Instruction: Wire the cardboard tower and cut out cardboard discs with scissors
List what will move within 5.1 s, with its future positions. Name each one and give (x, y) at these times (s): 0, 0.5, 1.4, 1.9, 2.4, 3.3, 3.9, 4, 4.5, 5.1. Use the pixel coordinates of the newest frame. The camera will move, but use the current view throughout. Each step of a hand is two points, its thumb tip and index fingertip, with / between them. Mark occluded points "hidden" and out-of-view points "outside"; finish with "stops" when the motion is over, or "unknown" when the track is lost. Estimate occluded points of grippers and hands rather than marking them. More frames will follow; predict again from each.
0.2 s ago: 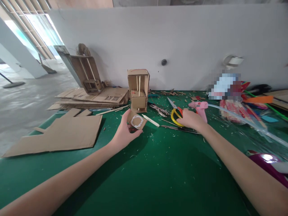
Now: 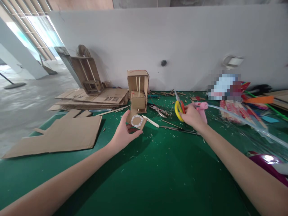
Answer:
small cardboard piece with white circle: (137, 121) (138, 119) (141, 102) (142, 87) (142, 88) (147, 89) (147, 89) (147, 90) (148, 92) (150, 95)
scissors with yellow and red handles: (179, 104) (188, 98) (179, 122) (175, 108) (172, 112) (170, 114) (171, 115) (172, 113) (172, 114) (172, 116)
left hand: (141, 130)/(129, 111) (133, 122)/(129, 111) (134, 104)/(135, 108) (136, 90)/(137, 92) (135, 89)/(134, 91) (143, 94)/(142, 96) (144, 94)/(142, 97) (147, 96)/(146, 98) (152, 100)/(150, 101) (155, 103)/(153, 108)
right hand: (178, 113)/(181, 109) (171, 108)/(172, 108) (173, 132)/(166, 137) (167, 119)/(163, 125) (165, 120)/(163, 127) (163, 121)/(163, 129) (162, 125)/(162, 132) (163, 123)/(162, 130) stops

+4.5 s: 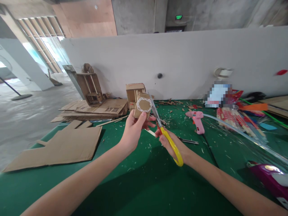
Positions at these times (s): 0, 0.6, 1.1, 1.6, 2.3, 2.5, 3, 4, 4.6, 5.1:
small cardboard piece with white circle: (144, 105) (145, 108) (146, 108) (148, 106) (147, 107) (145, 107) (147, 108) (147, 107) (147, 110) (145, 110)
left hand: (147, 112)/(146, 114) (150, 115)/(148, 120) (151, 115)/(148, 119) (151, 114)/(149, 115) (147, 114)/(144, 115) (145, 113)/(140, 114) (146, 114)/(143, 114) (146, 113)/(142, 116) (146, 114)/(141, 119) (143, 113)/(136, 118)
right hand: (158, 135)/(158, 140) (158, 133)/(159, 140) (160, 134)/(160, 138) (161, 132)/(163, 138) (162, 132)/(166, 141) (162, 133)/(164, 141) (161, 132)/(164, 143) (162, 132)/(166, 143) (163, 132)/(169, 143) (165, 136)/(160, 140)

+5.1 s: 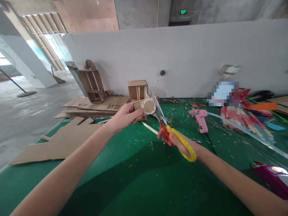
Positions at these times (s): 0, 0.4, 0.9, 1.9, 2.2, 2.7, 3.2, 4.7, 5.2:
left hand: (145, 110)/(138, 115) (147, 112)/(141, 118) (146, 107)/(141, 113) (147, 109)/(142, 114) (145, 109)/(142, 113) (144, 111)/(139, 116) (150, 108)/(145, 112) (148, 108)/(145, 104) (148, 108)/(150, 107)

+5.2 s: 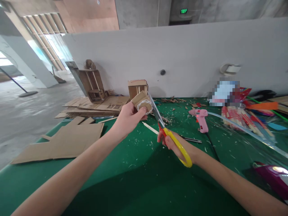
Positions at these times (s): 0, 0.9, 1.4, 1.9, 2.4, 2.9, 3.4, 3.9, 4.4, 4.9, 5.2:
left hand: (148, 108)/(149, 107) (148, 109)/(147, 115) (148, 110)/(146, 119) (149, 109)/(147, 118) (149, 111)/(147, 120) (149, 109)/(148, 114) (149, 110)/(148, 115) (149, 109)/(147, 115) (149, 109)/(148, 115) (149, 108)/(147, 117) (150, 109)/(146, 118)

